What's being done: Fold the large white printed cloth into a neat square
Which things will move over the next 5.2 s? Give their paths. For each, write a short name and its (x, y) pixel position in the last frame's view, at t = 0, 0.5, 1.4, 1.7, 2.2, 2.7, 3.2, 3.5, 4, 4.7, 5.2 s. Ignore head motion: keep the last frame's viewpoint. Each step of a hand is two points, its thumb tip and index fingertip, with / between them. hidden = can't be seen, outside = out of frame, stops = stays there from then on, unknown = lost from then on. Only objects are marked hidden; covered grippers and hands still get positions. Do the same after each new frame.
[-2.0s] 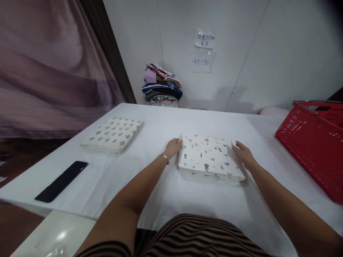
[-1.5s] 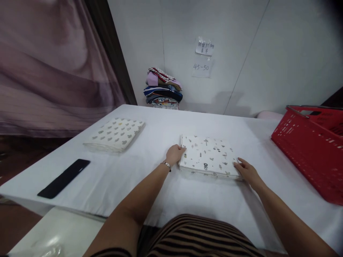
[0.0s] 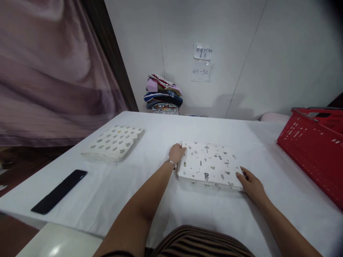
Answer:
left hand: (185, 149)/(182, 150) (186, 148)/(184, 151) (183, 145)/(182, 149) (184, 148)/(181, 151) (187, 153)/(181, 155) (188, 158)/(180, 160) (186, 160)/(179, 164) (187, 166)/(177, 168) (187, 168)/(176, 173) (187, 173)/(178, 179) (182, 171)/(176, 179)

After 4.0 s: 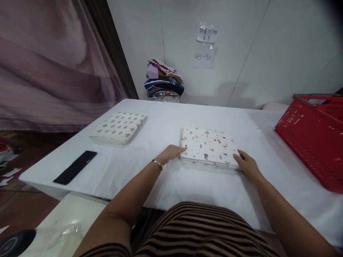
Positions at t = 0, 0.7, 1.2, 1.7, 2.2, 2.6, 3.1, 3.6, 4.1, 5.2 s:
left hand: (188, 149)/(178, 154) (188, 153)/(180, 158) (183, 151)/(178, 159) (198, 149)/(195, 140) (196, 150)/(194, 142) (196, 150)/(194, 142) (195, 150)/(188, 138) (186, 152)/(180, 143) (187, 158)/(193, 155) (191, 160)/(193, 149)
right hand: (235, 154)/(237, 151) (235, 154)/(236, 151) (235, 154)/(236, 150) (209, 148)/(211, 140) (198, 138)/(200, 130) (197, 135)/(198, 128) (218, 133)/(218, 128) (233, 151)/(237, 147) (238, 156)/(240, 152) (239, 135)/(237, 136)

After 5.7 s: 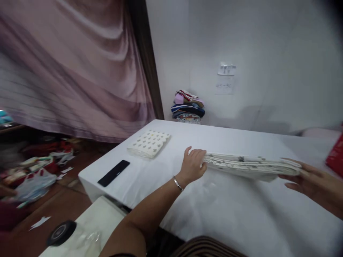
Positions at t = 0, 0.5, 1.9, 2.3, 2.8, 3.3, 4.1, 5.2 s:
white cloth with small animal and plant print: (247, 166) (237, 186) (228, 177) (227, 177) (226, 178) (223, 180) stops
left hand: (204, 163)/(208, 153) (205, 151)/(205, 140) (210, 150)/(210, 152) (216, 152)/(216, 153) (208, 147)/(209, 149) (204, 161)/(200, 164) (202, 162)/(200, 163) (204, 157)/(203, 161)

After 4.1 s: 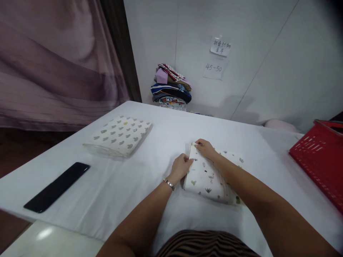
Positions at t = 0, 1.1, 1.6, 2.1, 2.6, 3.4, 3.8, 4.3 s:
white cloth with small animal and plant print: (213, 177) (212, 177) (213, 178) (211, 174) (211, 173) (212, 170) stops
left hand: (192, 159)/(189, 160) (194, 153)/(192, 158) (191, 154)/(191, 157) (190, 152)/(189, 155) (197, 150)/(195, 145) (205, 154)/(200, 145) stops
right hand: (196, 145)/(195, 146) (195, 144)/(194, 145) (194, 148)/(191, 142) (198, 150)/(197, 141) (206, 157)/(207, 148) (234, 152)/(233, 147) (238, 152)/(238, 157) (236, 151)/(238, 152)

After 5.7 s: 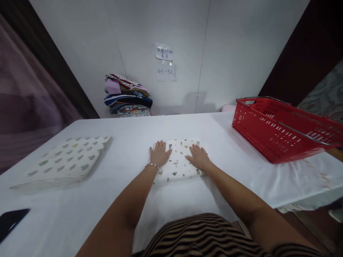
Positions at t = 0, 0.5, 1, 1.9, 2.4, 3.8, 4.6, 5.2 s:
white cloth with small animal and plant print: (177, 161) (179, 161) (182, 161) (183, 161) (178, 134) (178, 154) stops
left hand: (170, 149)/(166, 142) (170, 150)/(166, 143) (170, 142)/(167, 143) (168, 144)/(168, 143) (161, 124)/(161, 122) (178, 170)/(179, 166) (177, 168)/(178, 168) (178, 170)/(178, 168)
right hand: (186, 156)/(189, 147) (182, 146)/(185, 139) (185, 141)/(185, 141) (191, 143)/(189, 139) (195, 123)/(195, 119) (195, 166)/(191, 162) (193, 165)/(188, 164) (192, 166)/(188, 166)

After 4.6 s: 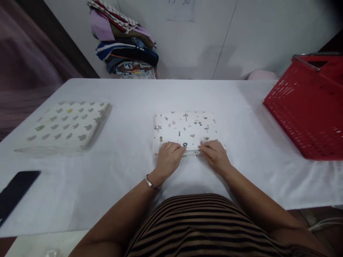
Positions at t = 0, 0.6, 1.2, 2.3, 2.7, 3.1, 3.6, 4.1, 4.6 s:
left hand: (183, 151)/(184, 150) (184, 153)/(184, 151) (181, 152)/(187, 151) (165, 156)/(167, 153) (164, 154)/(165, 153) (183, 154)/(184, 151) (185, 153)/(186, 151) (184, 153)/(185, 154) (184, 153)/(186, 151)
right hand: (203, 150)/(197, 148) (201, 150)/(196, 149) (199, 150)/(196, 150) (203, 154)/(199, 152) (202, 154)/(198, 152) (202, 154)/(197, 151) (203, 152)/(198, 151) (202, 154)/(198, 152) (225, 142)/(226, 149)

